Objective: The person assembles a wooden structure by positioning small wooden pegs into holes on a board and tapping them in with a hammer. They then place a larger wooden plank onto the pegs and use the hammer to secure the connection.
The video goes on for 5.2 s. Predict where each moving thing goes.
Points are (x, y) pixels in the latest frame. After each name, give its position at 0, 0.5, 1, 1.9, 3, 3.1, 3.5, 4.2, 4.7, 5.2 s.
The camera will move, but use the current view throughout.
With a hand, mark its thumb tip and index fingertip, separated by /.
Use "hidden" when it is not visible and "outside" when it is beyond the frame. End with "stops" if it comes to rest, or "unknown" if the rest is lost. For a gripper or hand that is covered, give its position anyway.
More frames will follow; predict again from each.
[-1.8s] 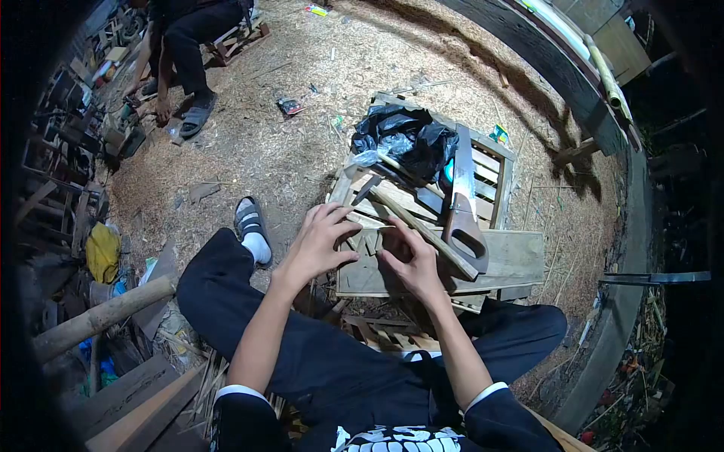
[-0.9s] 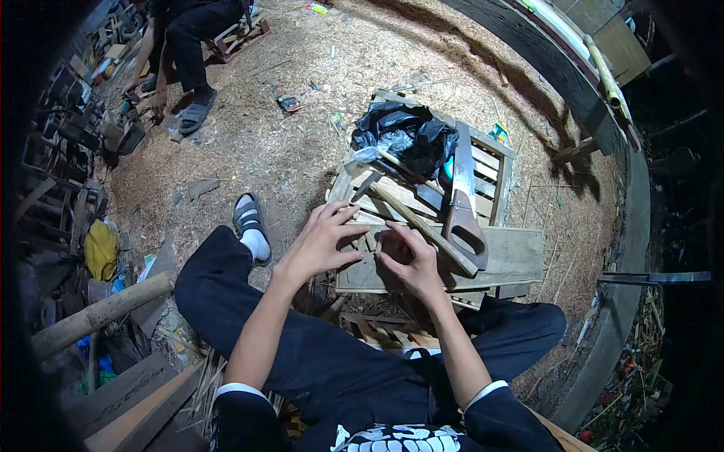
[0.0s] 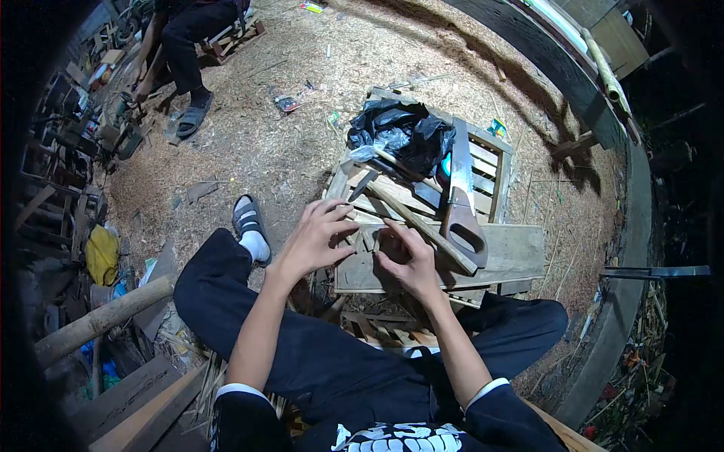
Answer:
wooden-handled hammer: (413, 219) (413, 219) (413, 219) (413, 219) (409, 222) (409, 226) (403, 149) (398, 171) stops
hand saw with brown handle: (460, 194) (460, 194) (460, 194) (460, 194) (460, 194) (460, 194) (460, 194) (460, 194) (460, 191) (459, 214)
left hand: (350, 249)/(356, 221) (354, 252)/(362, 218) (355, 254)/(363, 224) (364, 243)/(365, 210) (363, 238)/(367, 212) (362, 240)/(364, 212) (359, 243)/(359, 216) (362, 296)/(373, 224) (354, 291)/(368, 227) (366, 295)/(392, 227)
right hand: (381, 252)/(387, 217) (380, 250)/(387, 214) (380, 251)/(387, 214) (388, 231)/(395, 204) (415, 233)/(416, 215) (415, 242)/(417, 222) (398, 176)/(404, 149) (388, 296)/(387, 239) (444, 246)/(454, 224) (441, 264)/(465, 233)

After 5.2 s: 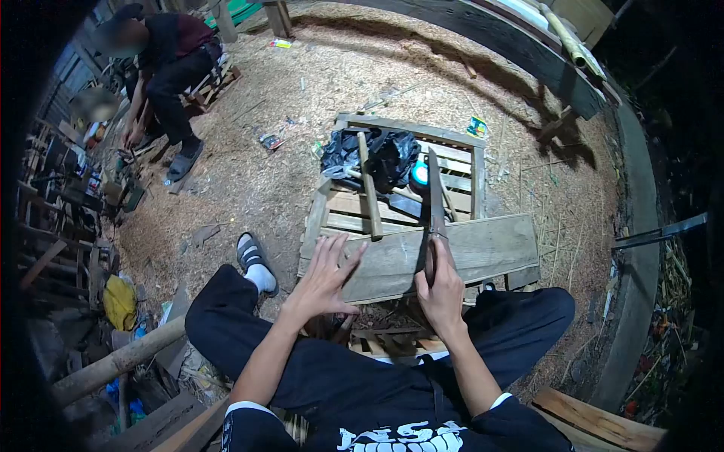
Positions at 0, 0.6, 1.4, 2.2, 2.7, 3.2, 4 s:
hand saw with brown handle: (436, 217) (466, 227) (486, 229) (482, 226) (487, 223) (430, 160) (435, 167)
wide wooden plank: (436, 260) (450, 270) (509, 243) (505, 243) stops
left hand: (357, 308)/(367, 240) (366, 321)/(367, 271) (446, 281)/(450, 215) (443, 245)/(444, 216) (442, 247)/(429, 210) (438, 251)/(430, 222) (443, 253)/(450, 224)
right hand: (421, 268)/(437, 233) (457, 275)/(468, 254) (475, 284)/(492, 261) (481, 265)/(491, 254) (485, 253)/(496, 238) (446, 204)/(444, 174) (489, 251)/(516, 244)

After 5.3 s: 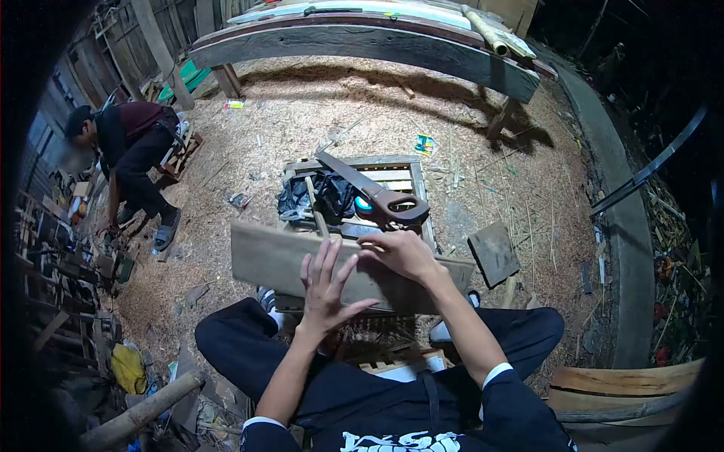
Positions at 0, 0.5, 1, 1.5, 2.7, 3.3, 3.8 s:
hand saw with brown handle: (373, 191) (373, 191) (372, 191) (433, 203) (448, 235) (448, 242) (433, 245)
left hand: (373, 296)/(353, 254) (353, 313)/(352, 247) (357, 311)/(352, 253) (387, 305)/(388, 254) (417, 275)/(421, 244) (417, 276)/(422, 246) (420, 270)/(427, 240)
right hand: (362, 251)/(359, 234) (361, 252)/(363, 241) (394, 221)/(401, 205) (438, 225)/(440, 230) (454, 265)/(457, 281) (460, 276)/(460, 292) (443, 284)/(444, 300)

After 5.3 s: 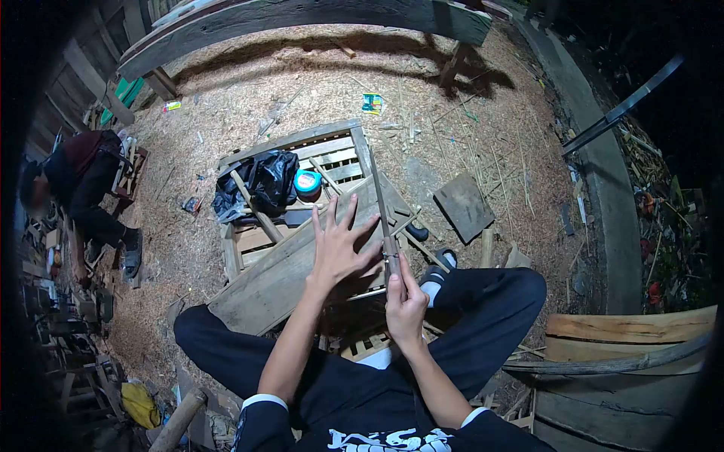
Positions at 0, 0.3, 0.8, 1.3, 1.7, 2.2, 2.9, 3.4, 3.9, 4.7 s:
hand saw with brown handle: (386, 232) (389, 232) (389, 232) (390, 230) (392, 235) (393, 237) (395, 238) (398, 243) (396, 242) (394, 237)
left hand: (380, 243)/(380, 212) (380, 218)/(376, 212) stops
right hand: (393, 273)/(400, 255) (395, 273)/(403, 254) (394, 274)/(404, 253) (394, 273)/(403, 251) (397, 280)/(404, 259) (400, 282)/(408, 261) (404, 283)/(410, 263) (408, 287)/(414, 265) (405, 285)/(413, 263) (404, 278)/(409, 260)

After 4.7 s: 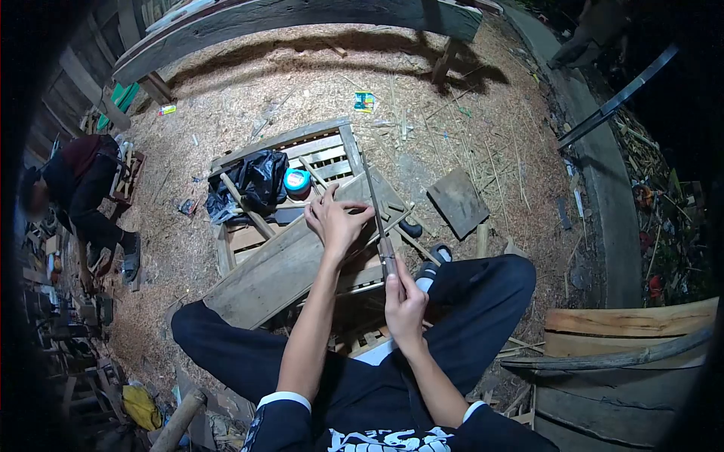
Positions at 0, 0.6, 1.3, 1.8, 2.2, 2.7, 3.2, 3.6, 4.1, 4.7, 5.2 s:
hand saw with brown handle: (381, 232) (381, 234) (384, 243) (385, 242) (385, 246) (384, 247) (382, 233) (386, 243) stops
right hand: (391, 272)/(397, 255) (391, 277)/(398, 259) (394, 282)/(402, 263) (394, 286)/(400, 266) (396, 289)/(402, 270) (396, 291)/(403, 270) (392, 275)/(397, 258) (396, 283)/(401, 265) (394, 277)/(400, 259) (395, 283)/(402, 264) (393, 285)/(400, 267)

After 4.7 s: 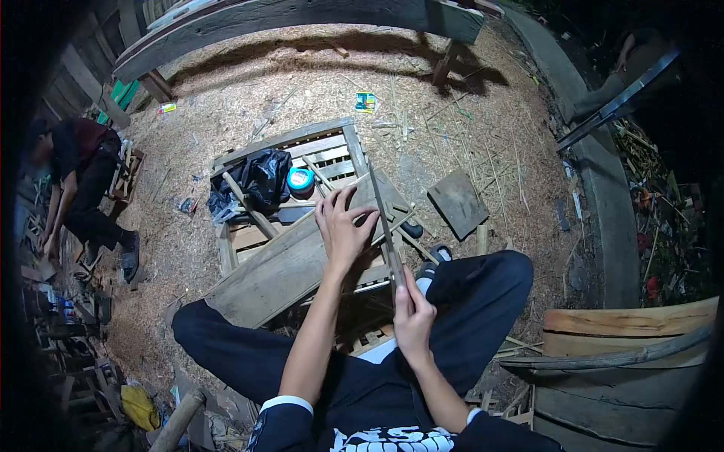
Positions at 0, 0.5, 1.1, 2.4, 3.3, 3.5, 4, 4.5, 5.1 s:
hand saw with brown handle: (390, 243) (389, 242) (389, 251) (410, 237) (406, 230) (405, 229) (415, 229) (398, 234) (325, 221)
small wooden peg: hidden hidden hidden (386, 214) (386, 214) (386, 214) (386, 202) (346, 236) (277, 247)
left hand: (376, 212)/(372, 206) (376, 212)/(371, 206) (374, 210)/(370, 203) (379, 213)/(381, 202) (377, 212)/(380, 204) (378, 212)/(380, 203) (379, 201)/(377, 196) (342, 238)/(338, 224) (274, 249)/(272, 241)
right hand: (400, 282)/(406, 264) (398, 284)/(404, 266) (397, 295)/(405, 275) (420, 284)/(423, 269) (417, 277)/(420, 259) (416, 276)/(417, 262) (423, 277)/(425, 259) (409, 283)/(414, 263) (343, 268)/(348, 242)

